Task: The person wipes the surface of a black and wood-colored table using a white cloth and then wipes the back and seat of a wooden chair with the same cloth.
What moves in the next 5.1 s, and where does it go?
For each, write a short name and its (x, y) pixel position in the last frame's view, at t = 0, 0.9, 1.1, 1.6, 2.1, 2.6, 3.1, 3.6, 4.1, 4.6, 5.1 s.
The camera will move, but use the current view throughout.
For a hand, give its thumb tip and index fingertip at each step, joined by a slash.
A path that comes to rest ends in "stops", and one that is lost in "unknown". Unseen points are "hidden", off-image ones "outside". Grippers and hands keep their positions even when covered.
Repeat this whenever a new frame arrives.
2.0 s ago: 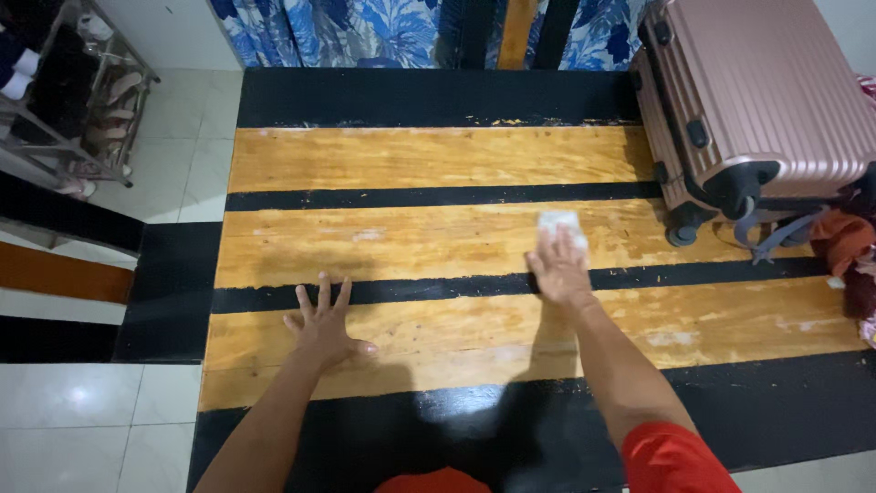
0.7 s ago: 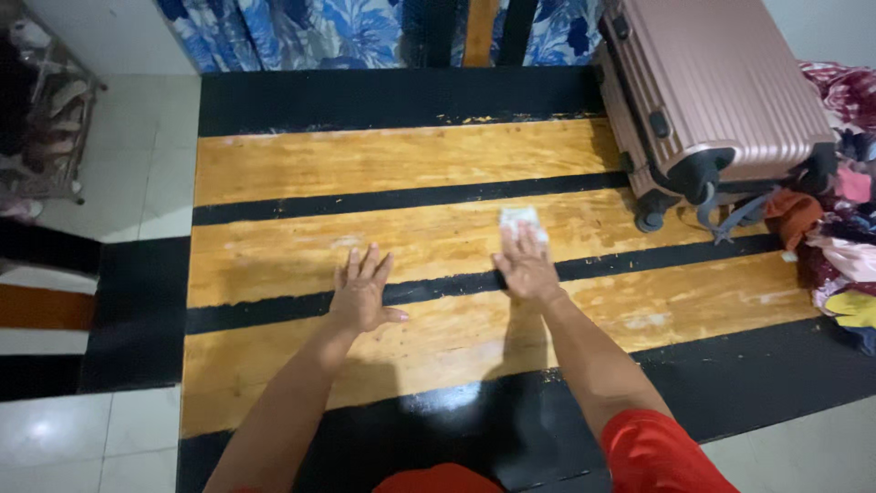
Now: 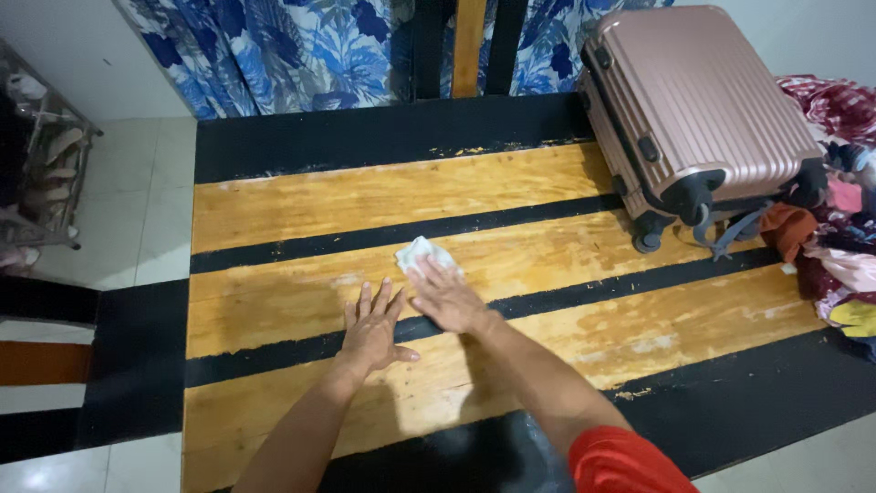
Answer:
white cloth: (426, 260) (415, 244) (421, 239) (511, 220) (409, 234) (548, 210) (470, 238) (560, 212) (606, 203) (533, 234) (596, 217)
left hand: (415, 363)/(402, 289) (417, 363)/(402, 291) (419, 363)/(404, 289) (420, 367)/(404, 292) (419, 370)/(404, 292) (418, 368)/(402, 290) (431, 362)/(411, 288) (489, 341)/(485, 272) (495, 337)/(491, 265) (511, 327)/(505, 260) (519, 337)/(518, 267)
right hand: (414, 303)/(410, 269) (395, 277)/(402, 247) (414, 278)/(410, 248) (476, 231)/(497, 211) (400, 271)/(395, 243) (522, 226)/(537, 209) (456, 279)/(458, 246) (541, 242)/(549, 215) (574, 216)/(592, 200) (510, 275)/(520, 241) (574, 248)/(582, 219)

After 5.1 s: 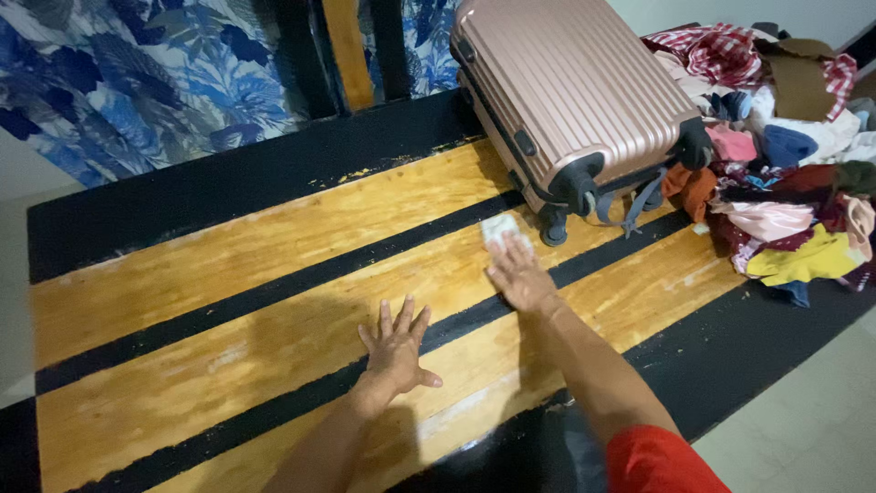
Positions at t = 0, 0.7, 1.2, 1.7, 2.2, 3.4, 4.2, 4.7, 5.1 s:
white cloth: (504, 234) (467, 282) (503, 279) (548, 301) (562, 319) (580, 365) (636, 380) (529, 444) (601, 431)
left hand: (439, 388)/(428, 308) (437, 386)/(423, 307) (434, 386)/(419, 310) (442, 451)/(426, 369) (441, 459)/(421, 375) (444, 491)/(425, 384) (442, 491)/(425, 388) (444, 473)/(431, 395) outside/(487, 454)
right hand: (488, 271)/(491, 238) (467, 328)/(465, 290) (469, 317)/(488, 283) (529, 342)/(534, 308) (523, 362)/(527, 342) (530, 399)/(555, 358) (603, 408)/(616, 372) outside/(514, 450) (581, 484)/(584, 439)

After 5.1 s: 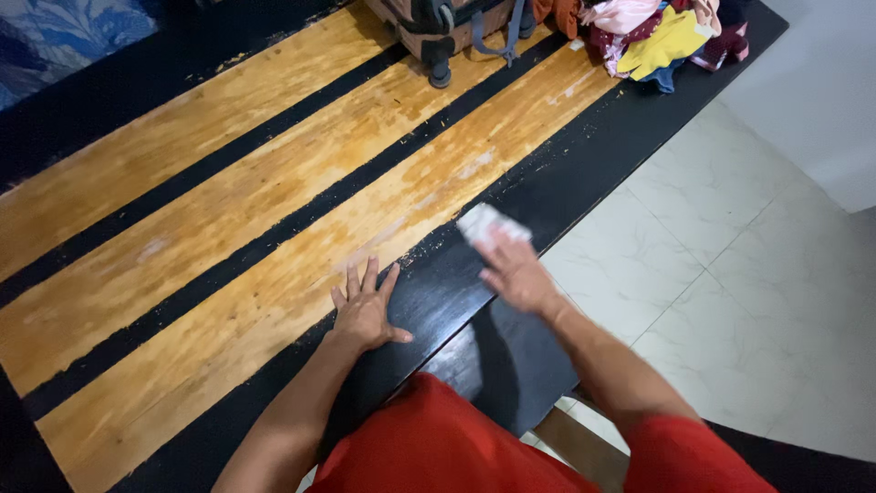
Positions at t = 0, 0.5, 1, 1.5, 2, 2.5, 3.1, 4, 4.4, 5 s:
white cloth: (490, 229) (503, 237) (483, 258) (528, 223) (501, 246) (561, 194) (491, 201) (456, 188) (489, 143) (432, 207)
left hand: (409, 345)/(395, 265) (407, 347)/(396, 267) (425, 339)/(401, 264) (428, 339)/(415, 263) (437, 324)/(429, 252) (433, 318)/(429, 253) (435, 319)/(423, 239) (442, 319)/(429, 242) (439, 319)/(424, 241) (447, 318)/(427, 241)
right hand: (482, 274)/(478, 239) (467, 277)/(486, 242) (482, 302)/(473, 269) (496, 259)/(515, 228) (498, 287)/(491, 258) (521, 217)/(544, 193) (488, 245)/(479, 213) (460, 230)/(447, 202) (460, 169)/(470, 146) (436, 230)/(429, 218)

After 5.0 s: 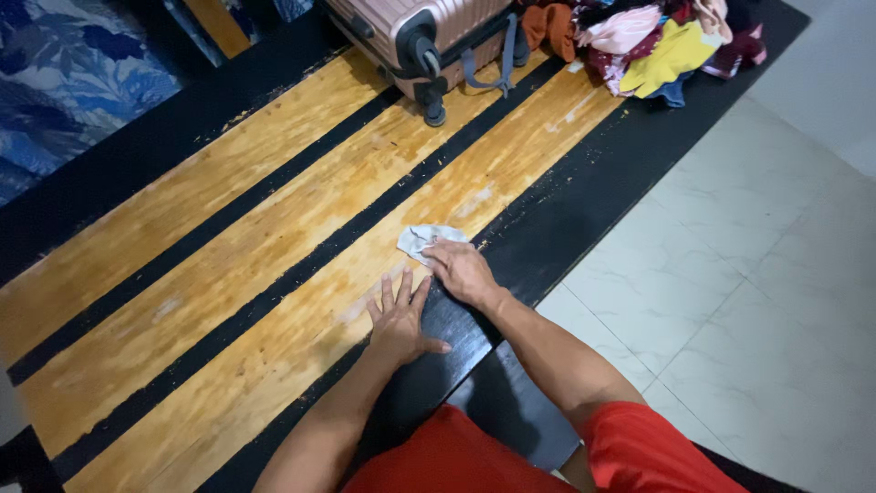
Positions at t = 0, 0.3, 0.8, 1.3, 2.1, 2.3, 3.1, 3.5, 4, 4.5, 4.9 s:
white cloth: (428, 242) (436, 255) (447, 345) (473, 478) outside outside outside outside outside outside outside
left hand: (450, 355)/(426, 277) (441, 354)/(418, 290) (432, 367)/(409, 324) (470, 472)/(468, 449) outside outside outside outside outside outside outside
right hand: (434, 265)/(426, 253) (454, 274)/(438, 256) (462, 347)/(459, 318) (484, 483)/(487, 462) outside outside outside outside outside outside outside/(865, 175)

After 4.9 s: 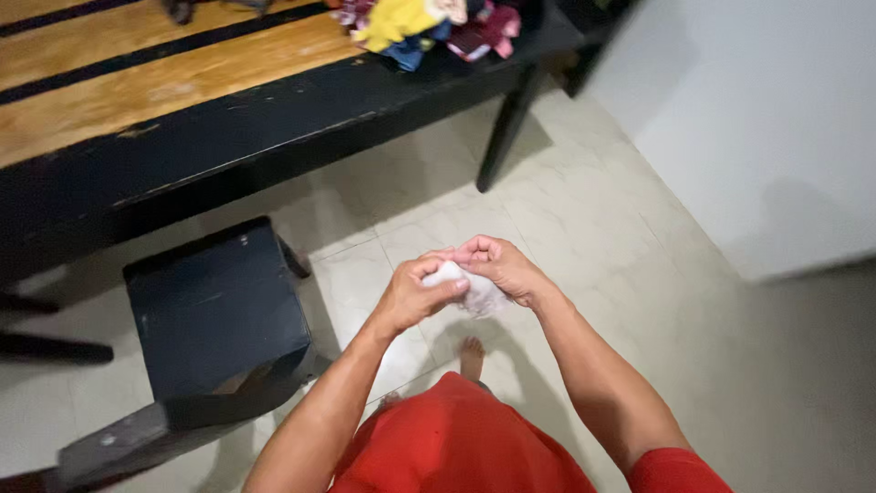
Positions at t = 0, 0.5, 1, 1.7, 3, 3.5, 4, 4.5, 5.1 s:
white cloth: (465, 288) (426, 187) (333, 135) (258, 99) (310, 85) (262, 101) (335, 83) (391, 70) (308, 83)
left hand: (464, 285)/(461, 280) (414, 175)/(393, 168) (322, 131)/(330, 126) (294, 114)/(262, 93) (309, 165)/(275, 147) (301, 156)/(265, 135) (316, 144)/(275, 120) (313, 147)/(272, 121) (312, 152)/(272, 114)
right hand: (464, 262)/(461, 259) (434, 175)/(428, 175) (340, 121)/(334, 123) (373, 85)/(365, 72) (319, 109)/(300, 91) (273, 127)/(246, 110) (349, 110)/(324, 93) (397, 105)/(380, 77) (315, 115)/(296, 92)

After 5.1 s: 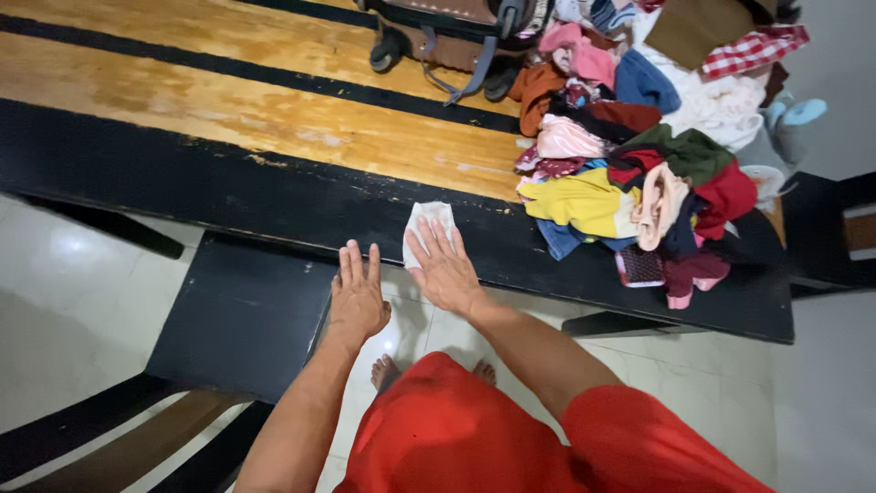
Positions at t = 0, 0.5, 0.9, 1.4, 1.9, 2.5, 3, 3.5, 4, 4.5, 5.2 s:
white cloth: (430, 230) (547, 277) (590, 293) (465, 267) (454, 219) (444, 188) (342, 171) (471, 177) (428, 181) (369, 170) (496, 168)
left hand: (386, 303)/(370, 243) (410, 305)/(384, 249) (392, 297)/(364, 242) (331, 285)/(299, 231) (323, 283)/(301, 228) (326, 248)/(289, 212) (325, 244)/(290, 211) (323, 235)/(250, 209) (327, 241)/(253, 210) (323, 244)/(247, 210) (303, 219)/(233, 175)
right hand: (413, 270)/(412, 231) (534, 309)/(533, 272) (561, 322)/(573, 285) (437, 301)/(445, 264) (434, 250)/(439, 215) (414, 224)/(430, 185) (325, 212)/(322, 177) (451, 211)/(457, 176) (400, 213)/(410, 176) (353, 208)/(352, 172) (462, 182)/(493, 160)

